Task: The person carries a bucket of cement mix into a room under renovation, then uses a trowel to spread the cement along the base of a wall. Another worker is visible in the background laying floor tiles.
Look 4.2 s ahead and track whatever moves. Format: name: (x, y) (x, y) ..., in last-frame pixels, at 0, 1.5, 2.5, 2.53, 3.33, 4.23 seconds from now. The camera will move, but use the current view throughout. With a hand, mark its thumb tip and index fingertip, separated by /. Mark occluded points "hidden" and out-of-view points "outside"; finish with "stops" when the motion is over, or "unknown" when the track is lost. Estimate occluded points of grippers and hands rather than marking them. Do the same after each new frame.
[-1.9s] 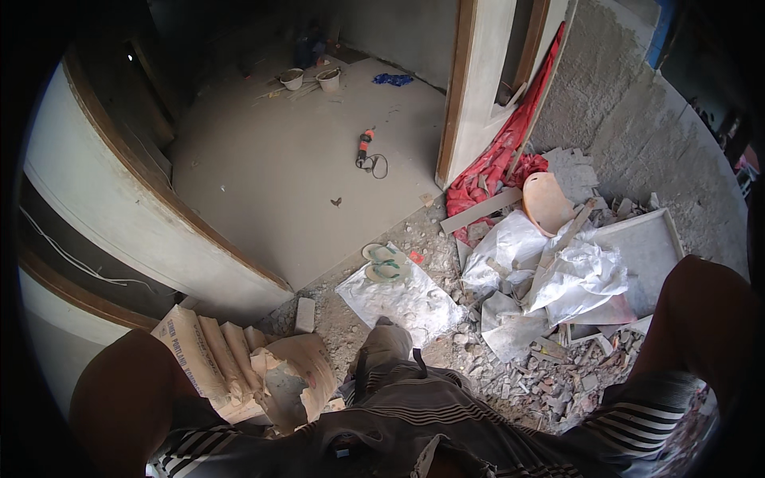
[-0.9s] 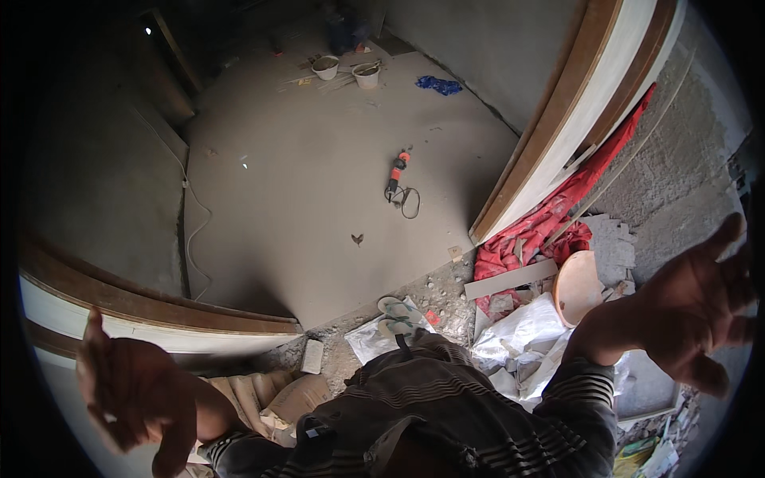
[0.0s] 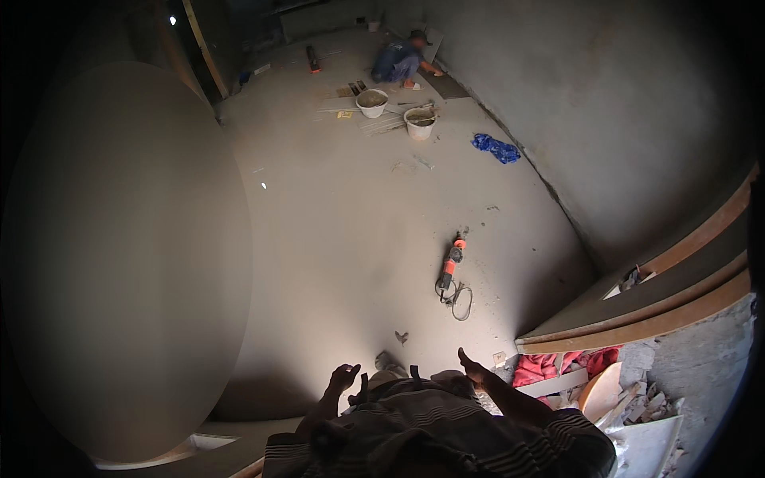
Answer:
left hand: (360, 366)/(353, 371) (297, 148)/(296, 155) (288, 107)/(286, 112) (287, 106)/(285, 111) (302, 105)/(300, 107) (306, 108)/(305, 110)
right hand: (461, 353)/(460, 364) (400, 173)/(399, 179) (348, 101)/(347, 104) (348, 102)/(347, 105) (383, 104)/(392, 103) (388, 112)/(401, 115)

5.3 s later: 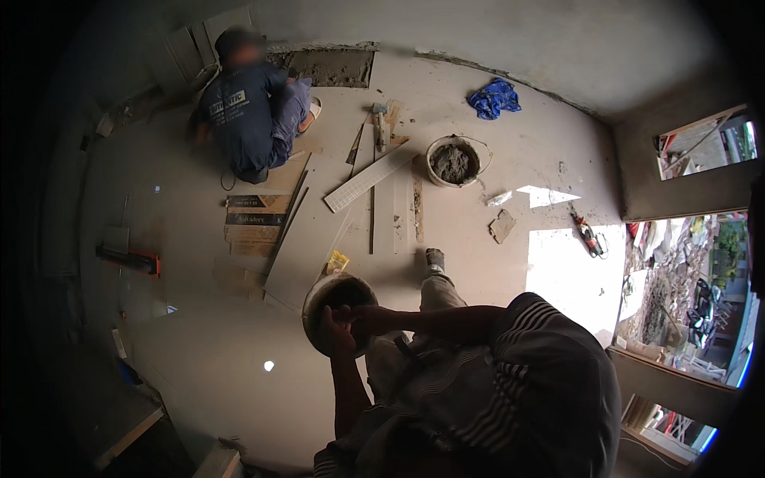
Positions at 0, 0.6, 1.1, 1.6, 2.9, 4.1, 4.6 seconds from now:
white bucket, initially empty: (339, 311) (345, 353) (387, 352) (383, 367) (267, 442) (114, 335) (92, 259)
white bucket full of mortar: (453, 163) (453, 163) (450, 164) (469, 181) (335, 269) (211, 241) (167, 185)
left hand: (323, 311)/(335, 306) (333, 401)/(338, 400) (364, 391)/(375, 396) (379, 423)/(394, 423) outside (87, 345)/(90, 345) (68, 273)/(71, 272)
right hand: (351, 326)/(344, 317) (486, 168)/(497, 173) (465, 157)/(467, 166) (485, 160)/(483, 167) (352, 241)/(349, 253) (218, 249)/(221, 230) (172, 172)/(174, 180)

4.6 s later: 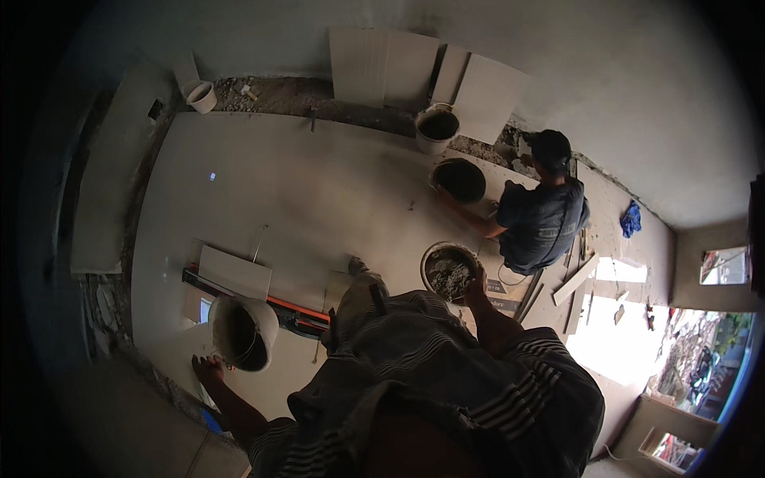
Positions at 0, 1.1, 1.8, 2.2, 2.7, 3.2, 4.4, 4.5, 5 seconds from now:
white bucket, initially empty: (243, 332) (209, 219) (217, 187) (236, 168) (268, 141) (327, 111) (508, 287) (514, 298) (532, 358)
white bucket full of mortar: (451, 271) (388, 193) (390, 183) (394, 180) (391, 185) (391, 185) hidden hidden hidden
left hand: (191, 356)/(199, 354) (156, 229)/(158, 235) (168, 177)/(167, 184) (195, 151)/(192, 158) (254, 120)/(247, 124) (337, 62)/(331, 73) (527, 282)/(523, 279) (532, 291)/(528, 289) (552, 341)/(550, 341)
right hand: (480, 266)/(472, 272) (406, 195)/(400, 205) (388, 179)/(386, 191) (382, 180)/(393, 194) (346, 249)/(334, 255) (317, 290)/(312, 290) (361, 360)/(360, 351) (365, 354)/(362, 347) (434, 466)/(430, 461)

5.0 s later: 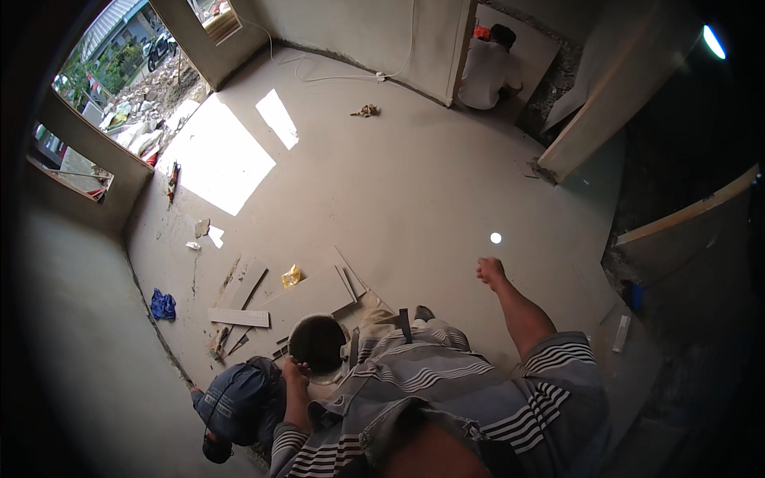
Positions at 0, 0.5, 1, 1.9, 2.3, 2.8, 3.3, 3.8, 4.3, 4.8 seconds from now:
white bucket, initially empty: (318, 345) (307, 274) (263, 223) (219, 173) (190, 152) (177, 135) (166, 131) (160, 118) (165, 112) (157, 123)
left hand: (292, 358)/(294, 362) (282, 276)/(288, 280) (249, 234)/(255, 236) (205, 181)/(211, 181) (180, 160)/(183, 159) (166, 145)/(169, 143) (158, 135)/(161, 136) (155, 123)/(157, 123) (158, 117)/(161, 119) (154, 124)/(155, 126)
right hand: (477, 262)/(478, 267) (413, 170)/(416, 174) (411, 177)/(412, 176) (264, 89)/(269, 90) (262, 86)/(266, 87) (195, 63)/(197, 64) (192, 44)/(201, 44) (192, 51)/(199, 56) (194, 49)/(200, 55) (200, 50)/(206, 56)

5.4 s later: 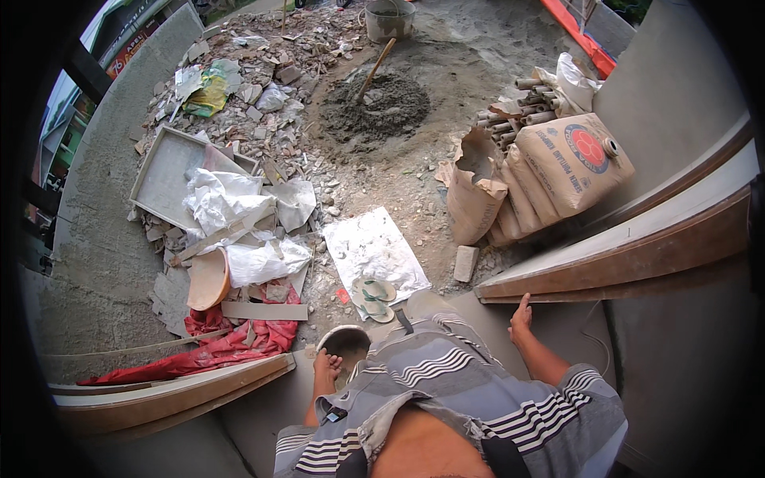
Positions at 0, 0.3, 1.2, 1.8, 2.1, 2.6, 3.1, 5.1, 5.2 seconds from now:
white bucket, initially empty: (344, 353) (341, 309) (424, 109) (440, 78) (437, 75) (402, 66) (378, 105) (392, 133) (392, 133)
wooden-handled hoe: (375, 69) (375, 69) (375, 69) (375, 69) (375, 69) (375, 69) (375, 69) (386, 78) (389, 80)
left hand: (323, 347)/(330, 353) (326, 284)/(332, 292) (370, 158)/(362, 167) (366, 127)/(360, 136) (376, 113)/(368, 124) (398, 64)/(401, 71) (378, 102)/(384, 104) (409, 140)/(414, 148) (409, 123)/(413, 136)
right hand: (526, 293)/(525, 307) (470, 262)/(471, 267) (422, 80)/(421, 90) (449, 57)/(448, 66) (436, 54)/(437, 64) (401, 56)/(401, 69) (401, 44)/(405, 49) (403, 59)/(406, 61) (410, 63)/(412, 64)

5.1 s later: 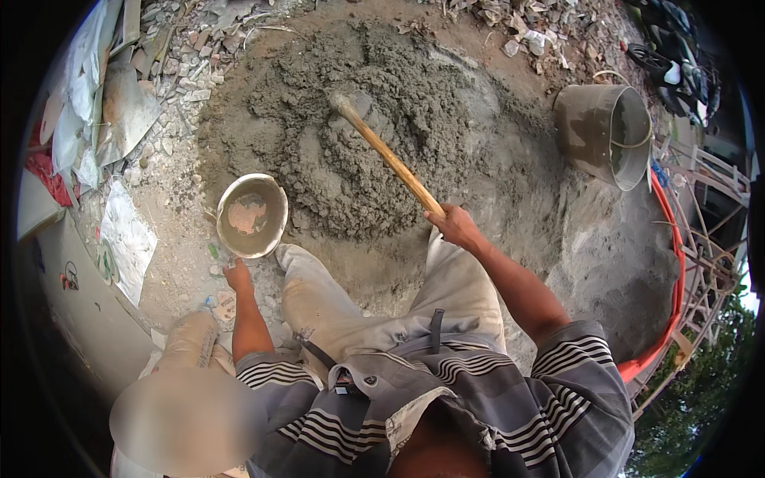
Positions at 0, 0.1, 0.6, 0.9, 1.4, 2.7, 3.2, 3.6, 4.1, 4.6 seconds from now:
wooden-handled hoe: (388, 157) (384, 166) (359, 172) (396, 156) (438, 160) (297, 261) (529, 142) (430, 184) (324, 256) (336, 252)
left hand: (236, 254)/(229, 263) (257, 250)/(243, 260) (404, 248)/(395, 247) (422, 260)/(407, 254) (412, 264)/(399, 254) (253, 355)/(247, 349) (460, 220)/(449, 210) (426, 242)/(417, 244) (256, 362)/(246, 342) (265, 337)/(258, 331)
right hand: (429, 212)/(438, 211) (419, 233)/(430, 228) (361, 218)/(373, 210) (391, 206)/(394, 205) (413, 199)/(412, 202) (286, 243)/(288, 246) (505, 152)/(512, 152) (418, 190)/(416, 191) (353, 196)/(355, 205) (319, 248)/(321, 246)

